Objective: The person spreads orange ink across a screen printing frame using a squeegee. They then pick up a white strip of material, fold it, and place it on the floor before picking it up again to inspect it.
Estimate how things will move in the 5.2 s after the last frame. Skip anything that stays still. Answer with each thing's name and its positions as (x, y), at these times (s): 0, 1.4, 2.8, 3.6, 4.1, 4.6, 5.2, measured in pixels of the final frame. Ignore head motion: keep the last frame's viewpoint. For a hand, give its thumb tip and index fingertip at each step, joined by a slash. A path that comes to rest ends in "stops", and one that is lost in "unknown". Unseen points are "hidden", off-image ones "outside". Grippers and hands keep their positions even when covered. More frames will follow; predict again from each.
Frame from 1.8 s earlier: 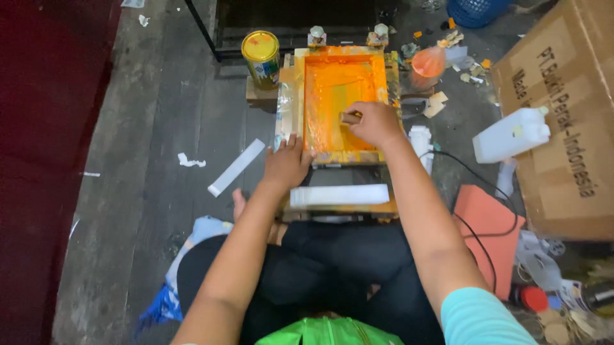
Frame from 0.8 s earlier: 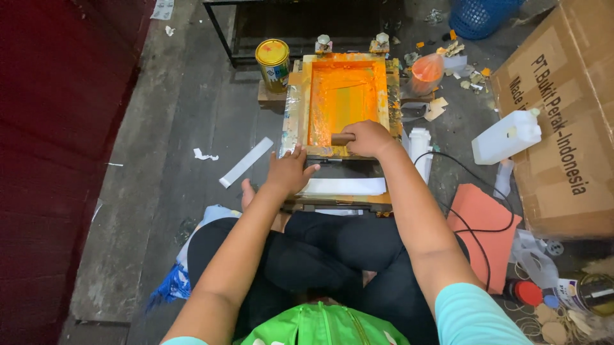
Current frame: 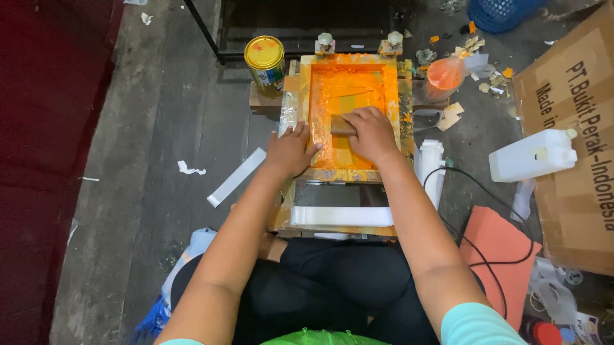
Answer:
wooden squeegee: (349, 125) (354, 120) (353, 125) (349, 154) (349, 148) (351, 129) (346, 162)
left hand: (320, 144)/(308, 127) (323, 150)/(305, 128) (321, 163)/(306, 142) (318, 182)/(304, 160) (317, 182)/(303, 162) (316, 162)/(305, 140) (319, 199)/(302, 173)
right hand: (354, 133)/(345, 118) (358, 127)/(347, 116) (358, 131)/(348, 123) (349, 163)/(343, 149) (351, 153)/(343, 147) (354, 135)/(344, 122) (349, 170)/(340, 160)

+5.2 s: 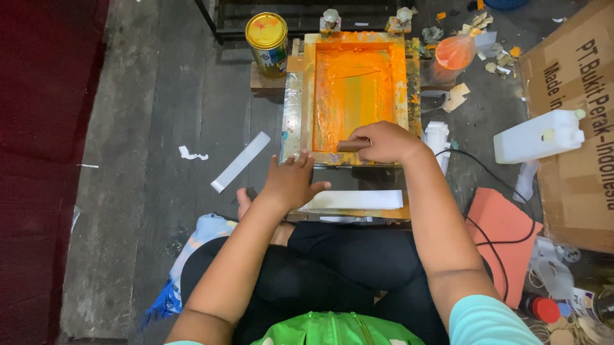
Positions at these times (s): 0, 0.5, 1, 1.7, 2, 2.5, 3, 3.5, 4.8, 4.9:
wooden squeegee: (357, 146) (356, 118) (356, 117) (353, 124) (354, 111) (352, 126) (350, 134) (354, 115) (354, 107) (354, 114)
left hand: (328, 184)/(311, 158) (326, 164)/(312, 137) (327, 158)/(312, 133) (326, 168)/(315, 143) (325, 154)/(314, 128) (327, 166)/(311, 134) (331, 179)/(311, 145) (326, 150)/(311, 122) (329, 151)/(312, 123) (330, 156)/(311, 123)
right hand: (360, 153)/(350, 143) (362, 122)/(351, 112) (360, 127)/(352, 110) (361, 128)/(358, 130) (365, 118)/(353, 103) (351, 137)/(348, 117) (354, 139)/(351, 139) (358, 126)/(350, 107) (363, 116)/(351, 100) (358, 124)/(349, 104)

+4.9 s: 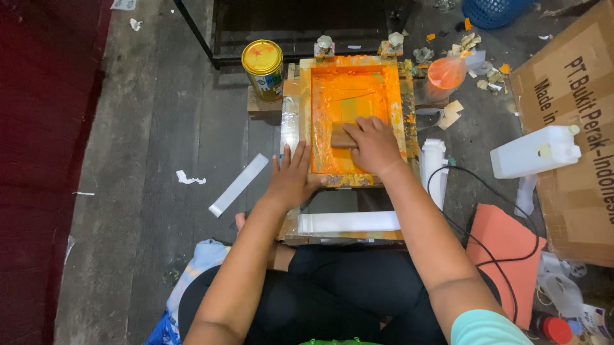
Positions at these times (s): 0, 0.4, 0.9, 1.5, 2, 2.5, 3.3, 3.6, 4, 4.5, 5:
wooden squeegee: (350, 137) (349, 155) (348, 151) (348, 142) (346, 170) (349, 136) (347, 168) (346, 152) (348, 137) (347, 158) (346, 143)
left hand: (328, 180)/(308, 147) (331, 199)/(308, 165) (331, 202)/(309, 168) (325, 178)/(309, 147) (329, 214)/(308, 179) (321, 176)/(308, 148) (326, 203)/(308, 170) (324, 191)/(309, 160) (322, 171)/(310, 145) (326, 193)/(310, 160) (325, 183)/(310, 153)
right hand: (355, 147)/(345, 128) (354, 167)/(345, 147) (353, 156)/(341, 146) (351, 151)/(343, 133) (354, 177)/(342, 171) (357, 144)/(344, 130) (357, 176)/(345, 165) (351, 157)/(341, 144) (357, 146)/(345, 128) (353, 168)/(344, 150) (352, 145)/(351, 150)

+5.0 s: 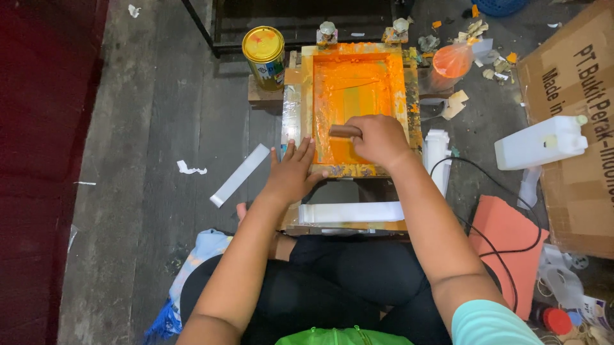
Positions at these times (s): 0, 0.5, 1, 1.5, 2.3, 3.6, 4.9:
wooden squeegee: (349, 132) (352, 128) (352, 148) (350, 138) (349, 145) (350, 128) (351, 121)
left hand: (328, 172)/(312, 143) (327, 163)/(312, 134) (332, 189)/(311, 152) (332, 181)/(311, 145) (333, 179)/(311, 144) (332, 168)/(310, 134) (327, 165)/(309, 136)
right hand: (356, 134)/(354, 139) (355, 135)/(347, 117) (353, 160)/(345, 140) (354, 142)/(344, 136) (349, 157)/(343, 136) (350, 138)/(343, 122) (355, 129)/(346, 115)

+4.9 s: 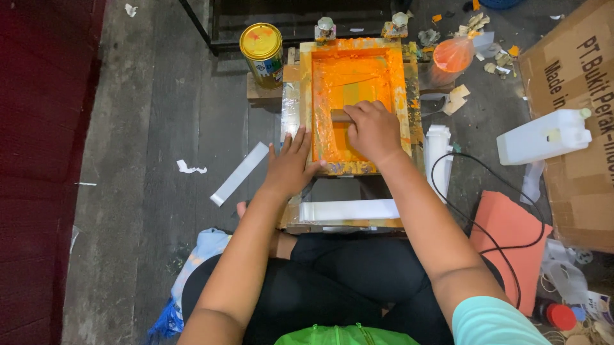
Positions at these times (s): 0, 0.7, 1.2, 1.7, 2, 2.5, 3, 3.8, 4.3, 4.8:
wooden squeegee: (350, 116) (347, 143) (345, 139) (348, 120) (346, 133) (350, 154) (396, 171) (395, 166) stops
left hand: (327, 161)/(308, 132) (331, 180)/(310, 146) (329, 177)/(311, 146) (324, 159)/(311, 131) (327, 165)/(311, 134) (327, 185)/(313, 150) (330, 189)/(315, 149) (314, 178)/(315, 148) stops
right hand: (354, 125)/(345, 111) (347, 153)/(340, 135) (356, 143)/(339, 136) (357, 130)/(344, 113) (350, 143)/(342, 124) (356, 160)/(355, 160) (404, 172)/(388, 156) (378, 174)/(374, 147) (376, 178)/(371, 143) (374, 177)/(371, 153)

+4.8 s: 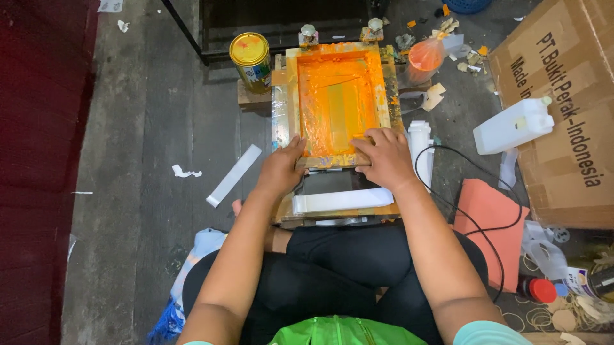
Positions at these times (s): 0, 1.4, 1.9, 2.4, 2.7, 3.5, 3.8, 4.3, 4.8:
orange-inked screen printing frame: (338, 103) (342, 89) (342, 90) (343, 89) (347, 99) (339, 104) stops
white fabric strip: hidden (334, 154) (331, 157) (330, 156) (329, 174) (325, 159) (324, 150) (325, 152) (356, 169)
left hand: (304, 171)/(305, 139) (331, 179)/(334, 167) (326, 179)/(329, 171) (315, 175)/(317, 171) (286, 172)/(289, 167) (271, 159)/(269, 157) (270, 157)/(270, 155) (270, 157)/(272, 156) (299, 166)/(300, 166)
right hand: (359, 168)/(354, 145) (364, 138)/(375, 115) (365, 139)/(375, 117) (367, 141)/(378, 117) (365, 159)/(368, 128) (339, 180)/(345, 134) (359, 150)/(348, 161) (355, 152)/(344, 153) (335, 167)/(325, 152)

